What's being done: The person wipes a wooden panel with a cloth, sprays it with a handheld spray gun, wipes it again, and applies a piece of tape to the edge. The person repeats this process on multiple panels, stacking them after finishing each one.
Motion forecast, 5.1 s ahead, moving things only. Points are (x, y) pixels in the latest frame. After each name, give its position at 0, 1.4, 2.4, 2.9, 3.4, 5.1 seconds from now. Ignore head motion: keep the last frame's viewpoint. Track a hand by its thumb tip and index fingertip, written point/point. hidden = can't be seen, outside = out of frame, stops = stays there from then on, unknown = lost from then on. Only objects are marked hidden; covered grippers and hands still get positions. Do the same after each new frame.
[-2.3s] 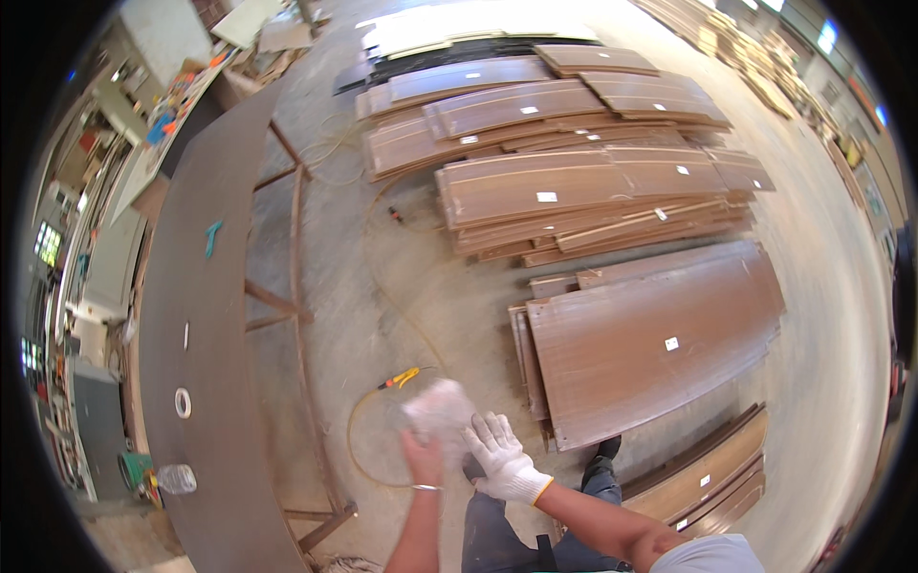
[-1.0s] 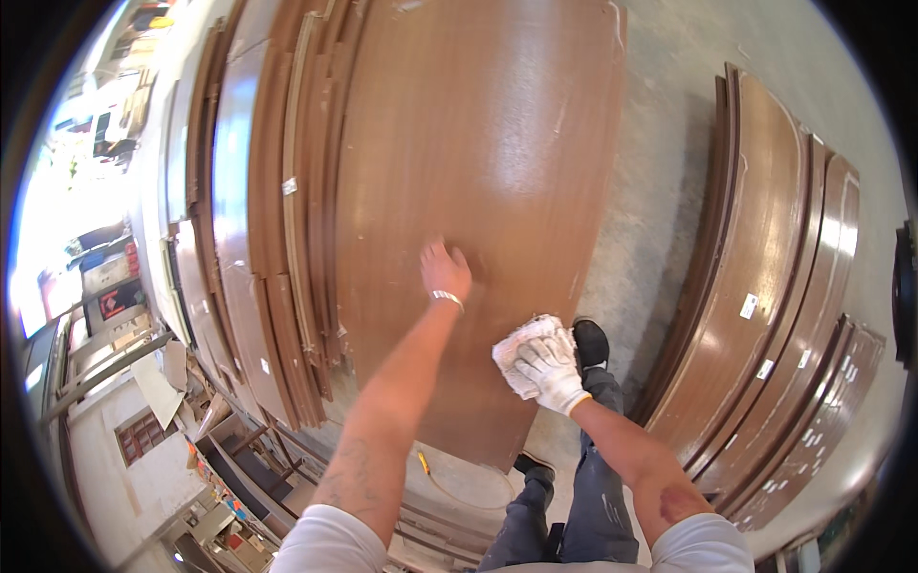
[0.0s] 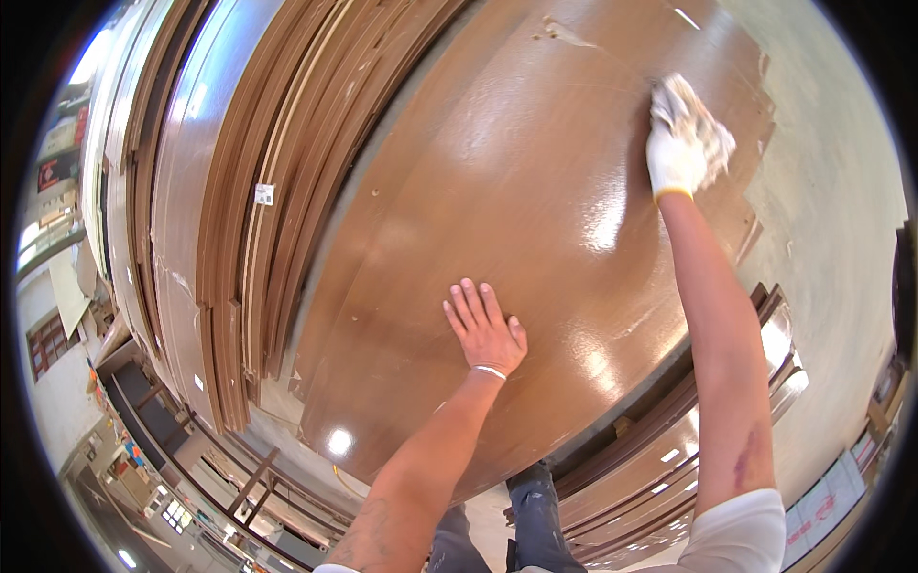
white wiping cloth: (697, 126) (293, 439) (331, 483) (456, 509) (415, 526) (475, 536)
left hand: (513, 320)/(482, 284) (441, 500)/(435, 485) (430, 532)/(427, 524) (437, 533)/(435, 525) (444, 535)/(444, 528) (416, 572)/(418, 566)
right hand: (663, 109)/(682, 92) (317, 418)/(302, 409) (354, 460)/(338, 451) (494, 496)/(485, 487) (449, 500)/(445, 487) (493, 507)/(493, 499)

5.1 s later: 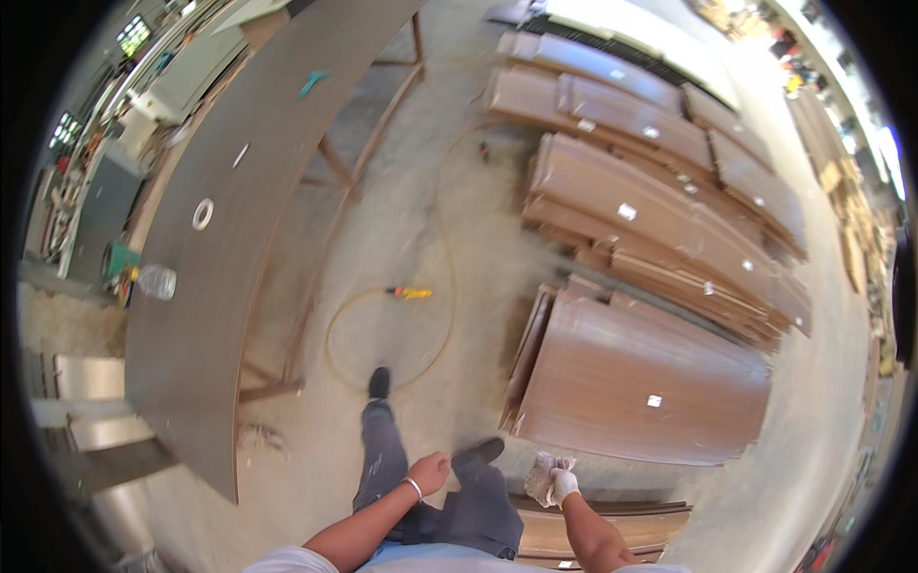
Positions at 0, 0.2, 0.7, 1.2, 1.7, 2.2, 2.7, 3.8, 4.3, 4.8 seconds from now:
white wiping cloth: (544, 478) (540, 430) (210, 288) (220, 305) stops
masking tape roll: (202, 215) (202, 215) (202, 215) (202, 215) (202, 215) (255, 205) (269, 403) (329, 572) outside outside
left hand: (448, 464)/(449, 461) (450, 447)/(454, 441) (262, 311)/(278, 312) (236, 325)/(239, 328) (224, 242)/(227, 235) (275, 234)/(280, 224) (305, 404)/(328, 388) (319, 525)/(330, 511) (282, 521)/(293, 509) (308, 526)/(329, 497)
right hand: (551, 472)/(550, 468) (547, 434)/(547, 426) (251, 353)/(241, 323) (408, 397)/(423, 384) (430, 459)/(441, 451) (372, 467)/(387, 459) (305, 418)/(320, 403) (342, 555)/(350, 542) outside/(394, 569) (339, 554)/(340, 541)

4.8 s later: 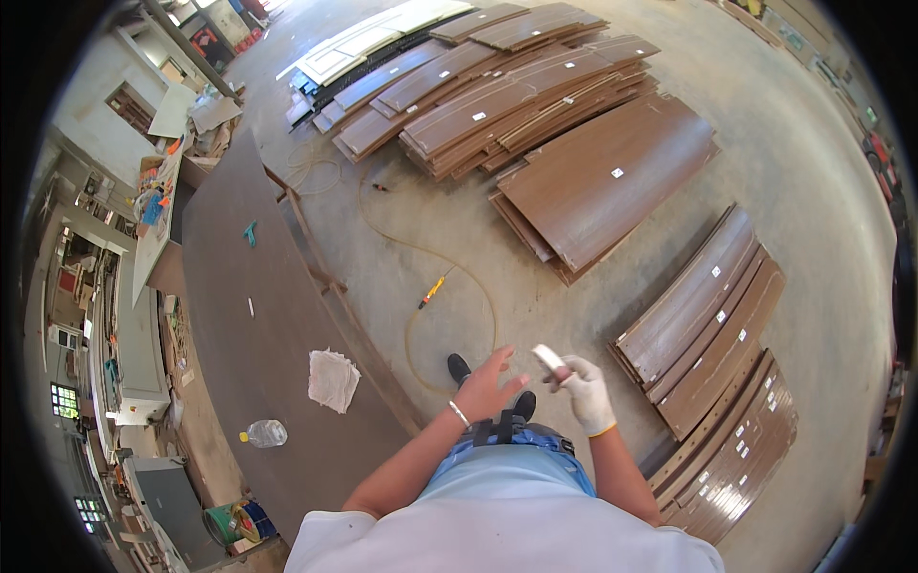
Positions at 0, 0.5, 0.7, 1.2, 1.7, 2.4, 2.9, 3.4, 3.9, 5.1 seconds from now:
masking tape roll: (551, 362) (527, 356) (532, 352) (568, 357) (550, 372) (556, 372) (578, 374) (587, 406) (564, 377) (579, 357)
left hand: (524, 382)/(512, 353) (533, 357)/(514, 312) (540, 354)/(517, 308) (567, 383)/(544, 309) (514, 347)/(519, 328) (515, 362)/(520, 333) (535, 386)/(551, 351) (553, 413)/(554, 373) (527, 402)/(539, 374) (529, 378)/(536, 375)
right hand: (562, 374)/(552, 368) (546, 390)/(524, 355) (548, 384)/(528, 346) (553, 395)/(548, 363) (567, 406)/(535, 359) (579, 392)/(544, 348) (559, 403)/(553, 344) (570, 425)/(553, 382) (547, 415)/(544, 372) (545, 388)/(543, 367)

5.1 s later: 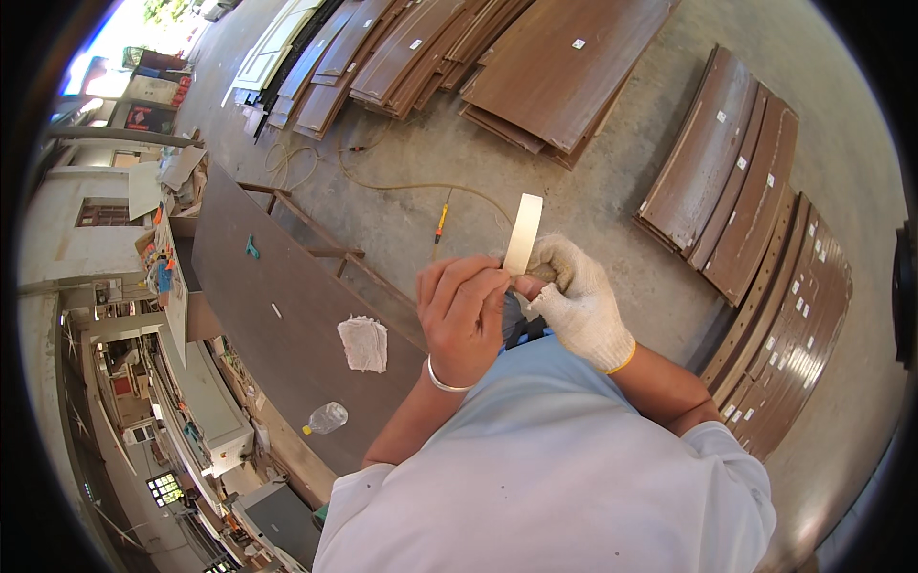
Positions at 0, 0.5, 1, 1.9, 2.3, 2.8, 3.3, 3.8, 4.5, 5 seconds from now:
masking tape roll: (524, 236) (524, 234) (526, 240) (507, 245) (500, 258) (501, 265) (498, 266) (508, 271) (494, 247) (435, 184)
left hand: (500, 278)/(500, 272) (497, 276)/(497, 270) (496, 279)/(498, 273) (492, 284)/(491, 273) (491, 298)/(489, 290) (493, 304)/(491, 300) (492, 299)/(489, 294) (502, 297)/(504, 293) (495, 280)/(497, 273) (424, 183)/(425, 182)
right hand: (523, 284)/(515, 261) (524, 285)/(519, 258) (523, 288)/(523, 262) (517, 283)/(509, 268) (511, 295)/(506, 280) (512, 302)/(509, 292) (508, 286)/(502, 291) (518, 264)/(508, 275) (511, 238)/(500, 249) (452, 191)/(442, 192)

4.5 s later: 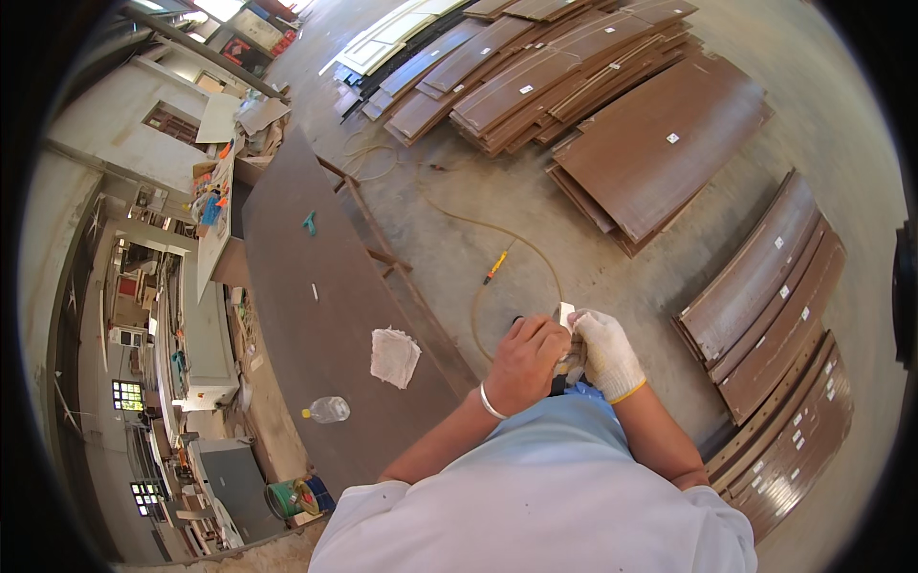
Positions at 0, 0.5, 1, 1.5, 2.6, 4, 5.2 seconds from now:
masking tape roll: (565, 321) (528, 244) (511, 160) (549, 127) (541, 185) (525, 198) (525, 199)
small piece of tape: hidden hidden hidden hidden (549, 134) hidden (558, 163)
left hand: (558, 350)/(564, 346) (520, 241)/(521, 240) (498, 143)/(498, 147) (545, 124)/(540, 122) (545, 147)/(546, 144) (554, 168)/(556, 165) (554, 174)/(550, 177)
right hand: (580, 317)/(566, 323) (540, 255)/(529, 252) (512, 177)/(515, 184) (554, 131)/(552, 141) (548, 186)/(543, 188) (529, 197)/(522, 199) (529, 199)/(522, 200)

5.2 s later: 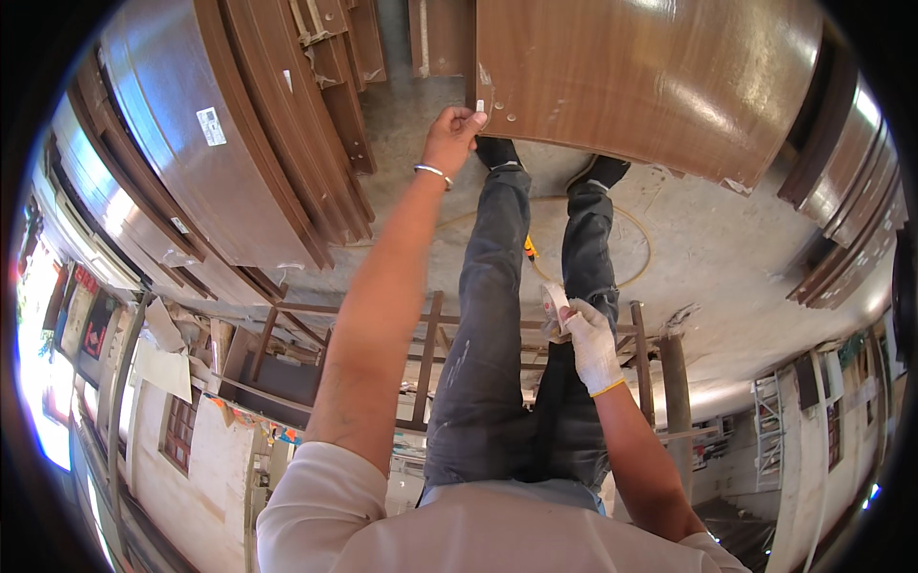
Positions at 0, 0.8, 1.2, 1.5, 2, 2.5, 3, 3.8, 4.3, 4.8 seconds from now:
masking tape roll: (556, 309) (564, 311) (601, 315) (656, 314) (734, 312) (806, 265) hidden (898, 298) (868, 400) (860, 449)
small piece of tape: (480, 107) (481, 105) (476, 108) (463, 104) (456, 103) (447, 113) (482, 166) hidden hidden hidden
left hand: (485, 116)/(476, 119) (480, 92)/(477, 96) (472, 98)/(473, 104) (466, 105)/(440, 114) (637, 194)/(634, 193) (666, 141)/(669, 148) (718, 203)/(704, 195) (664, 351)/(666, 342) (617, 388)/(611, 388) (658, 469)/(664, 445)
right hand: (564, 307)/(552, 312) (571, 309)/(560, 311) (609, 315)/(598, 317) (669, 312)/(658, 308) (750, 321)/(738, 296) (819, 276)/(812, 260) (842, 84)/(842, 76) (878, 296)/(887, 273) (845, 394)/(850, 378) (835, 442)/(832, 433)

